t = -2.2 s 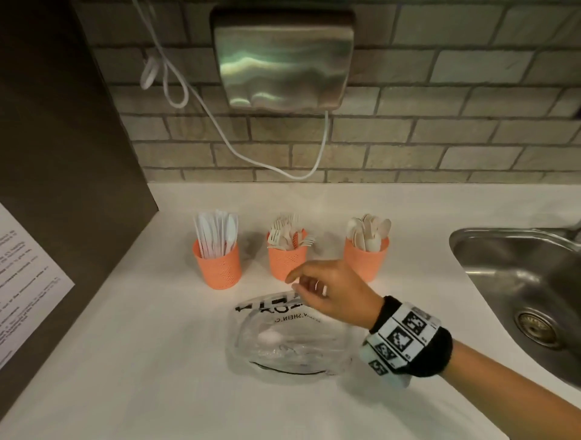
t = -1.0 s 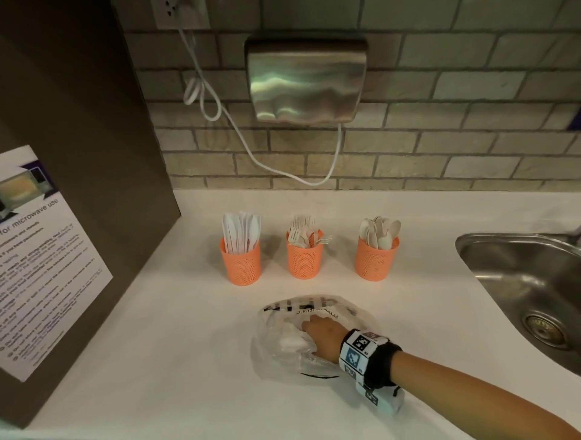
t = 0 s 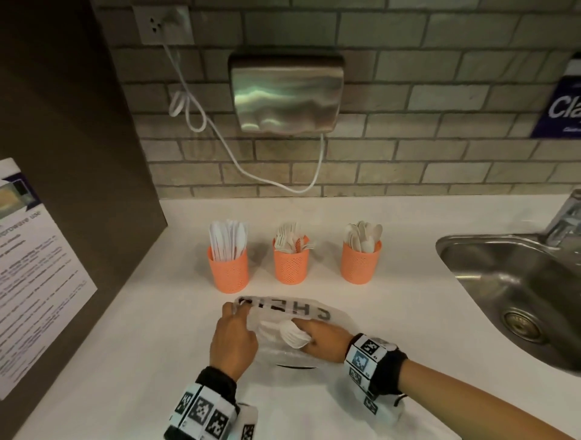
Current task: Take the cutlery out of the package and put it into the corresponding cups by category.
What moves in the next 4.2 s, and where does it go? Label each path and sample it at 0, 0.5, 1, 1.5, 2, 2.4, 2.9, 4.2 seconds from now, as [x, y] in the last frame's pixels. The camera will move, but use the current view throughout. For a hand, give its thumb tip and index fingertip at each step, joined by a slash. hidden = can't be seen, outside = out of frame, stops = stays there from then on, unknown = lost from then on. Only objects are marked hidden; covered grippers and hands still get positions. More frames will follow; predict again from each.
clear plastic bag: [286, 332] [303, 329] stops
bunch of white plastic cutlery with spoons: [298, 334] [323, 272] [355, 257] [339, 262] [333, 274] [334, 281] [337, 293] [331, 285]
white plastic knives: hidden hidden hidden hidden hidden [312, 248] [288, 236] [220, 207]
left hand: [243, 334]/[253, 302] [265, 319]/[266, 298] [276, 271]/[294, 269] [317, 287]/[334, 281] [307, 248]/[312, 237] [308, 236]/[309, 241] [309, 238]/[311, 242] [220, 184]/[227, 196]
right hand: [294, 342]/[285, 327] [306, 262]/[300, 264] [349, 229]/[346, 228] [318, 257]/[315, 252] [313, 278]/[311, 282] [316, 289]/[308, 294] [327, 301]/[311, 303] [313, 291]/[316, 298]

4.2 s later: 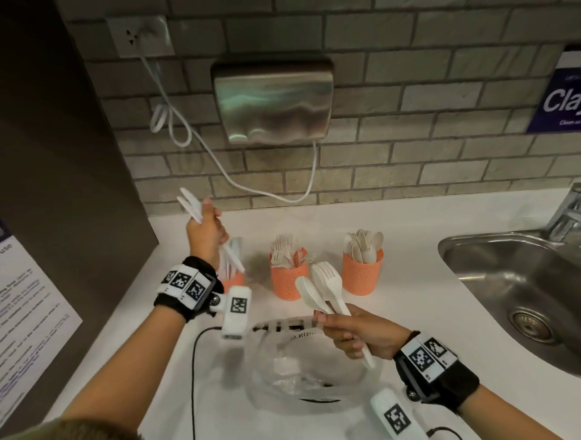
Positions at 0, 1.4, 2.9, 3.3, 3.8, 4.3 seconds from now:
bunch of white plastic cutlery with spoons: [334, 307] [335, 274] [330, 297] [346, 300] [335, 296] [352, 309]
white plastic knives: [209, 229] [233, 254] hidden hidden hidden hidden
white plastic forks: hidden hidden [305, 298] [278, 291] [310, 295] [281, 293]
left hand: [209, 202]/[217, 215] [275, 256]/[287, 257] [327, 291]/[333, 302] [293, 281]/[301, 279] [330, 290]/[332, 291] [284, 278]/[292, 277]
right hand: [316, 314]/[320, 323] [324, 266]/[321, 280] [329, 292]/[311, 306] [336, 300]/[330, 319] [333, 301]/[328, 302] [342, 295]/[338, 306]

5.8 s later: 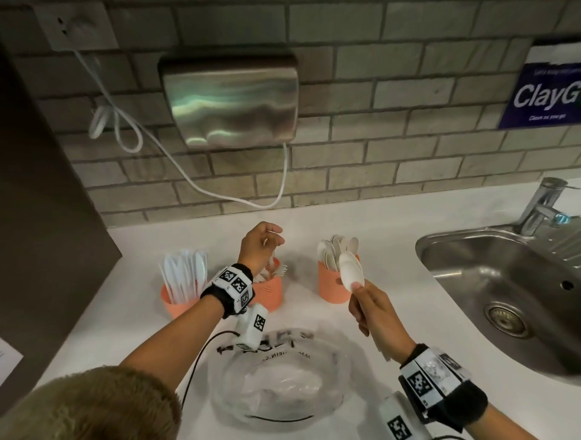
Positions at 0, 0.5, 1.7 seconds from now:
bunch of white plastic cutlery with spoons: [358, 290] [370, 291] [385, 271]
left hand: [271, 239]/[280, 234] [276, 243]/[268, 233] [284, 267]/[275, 243]
right hand: [352, 282]/[342, 292] [364, 274]/[353, 274] [385, 254]/[374, 251]

